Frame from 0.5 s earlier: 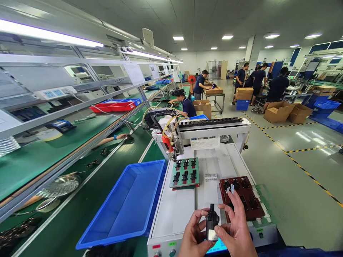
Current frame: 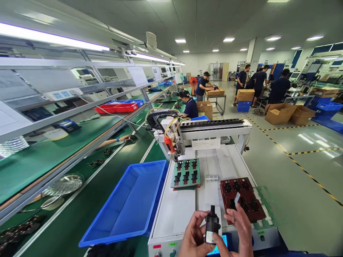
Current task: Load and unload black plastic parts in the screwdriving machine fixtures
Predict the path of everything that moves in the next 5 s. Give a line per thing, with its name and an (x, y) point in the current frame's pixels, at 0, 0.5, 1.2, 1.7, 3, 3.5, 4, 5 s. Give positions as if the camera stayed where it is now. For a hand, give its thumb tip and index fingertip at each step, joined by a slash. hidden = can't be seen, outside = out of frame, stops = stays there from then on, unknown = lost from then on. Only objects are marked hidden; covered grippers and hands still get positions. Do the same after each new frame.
black plastic part: (212, 226) (200, 226) (217, 252) (198, 225) (202, 234) (202, 238) hidden hidden
black plastic part: (243, 204) (244, 206) (221, 220) (211, 219) (217, 227) (213, 229) (209, 226) (202, 219)
black plastic part: (255, 204) (255, 204) (255, 204) (255, 204) (255, 204) (255, 204) (260, 205) (215, 219)
left hand: (215, 248)/(207, 220) (203, 241)/(197, 214) (218, 238)/(224, 227) (213, 234)/(206, 211) (215, 241)/(211, 212) (215, 245)/(213, 218) unknown
right hand: (220, 231)/(232, 207) (241, 208)/(250, 195) (230, 200)/(248, 181) (228, 211)/(231, 194) (219, 243)/(218, 203) (234, 209)/(239, 195) (255, 199)/(265, 192) (219, 225)/(219, 236)

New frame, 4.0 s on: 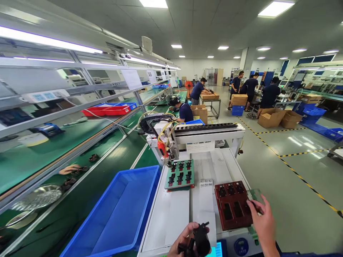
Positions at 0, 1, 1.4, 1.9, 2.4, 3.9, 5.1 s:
black plastic part: (202, 233) (195, 227) (194, 227) (193, 226) (194, 226) hidden hidden
black plastic part: (252, 208) (208, 226) (206, 228) (205, 227) (205, 227) hidden hidden
white label strip: hidden hidden hidden hidden hidden (207, 224) (209, 205)
right hand: (248, 202)/(257, 195) (212, 232)/(212, 243) (212, 232)/(213, 244) (207, 235)/(208, 245) (207, 237)/(209, 248) unknown

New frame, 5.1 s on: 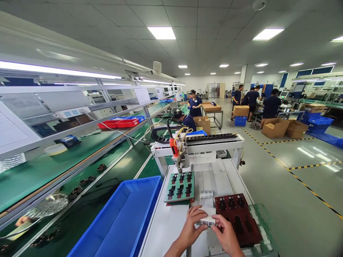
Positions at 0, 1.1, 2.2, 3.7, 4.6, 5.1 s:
black plastic part: (222, 204) (222, 204) hidden (222, 205) (201, 236) (205, 234)
white label strip: (207, 218) (212, 222) (209, 219) (205, 236) hidden hidden
left hand: (209, 227)/(208, 217) (212, 222)/(212, 219) (208, 214)/(207, 222) (207, 248)/(206, 235) outside/(200, 222) (208, 253)/(203, 226)
right hand: (213, 225)/(211, 221) (214, 226)/(212, 211) (218, 217)/(220, 202) (224, 205)/(227, 189) (226, 220)/(234, 201) (225, 231)/(238, 205)

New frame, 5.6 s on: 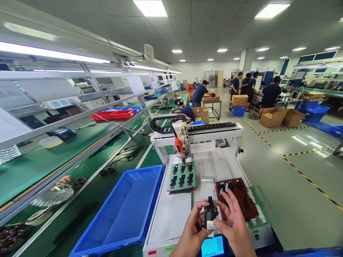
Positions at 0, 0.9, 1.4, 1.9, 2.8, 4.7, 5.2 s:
black plastic part: (211, 213) (208, 216) hidden hidden (196, 215) hidden hidden
black plastic part: (231, 186) (231, 186) (234, 188) (222, 192) (206, 207) hidden hidden
black plastic part: (240, 184) (240, 184) (240, 184) (240, 184) (240, 184) (241, 185) (229, 193)
right hand: (218, 217)/(228, 192) (212, 220)/(228, 195) (233, 187)/(238, 178) (228, 182)/(239, 170) (213, 208)/(219, 191) (241, 184)/(243, 177) (236, 182)/(242, 176)

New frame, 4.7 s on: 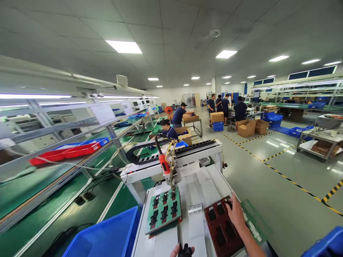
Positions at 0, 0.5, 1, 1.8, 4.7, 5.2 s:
black plastic part: (229, 203) (216, 217) outside (198, 249) hidden hidden
right hand: (228, 202)/(229, 194) (220, 202)/(226, 194) (208, 236)/(207, 227) outside unknown

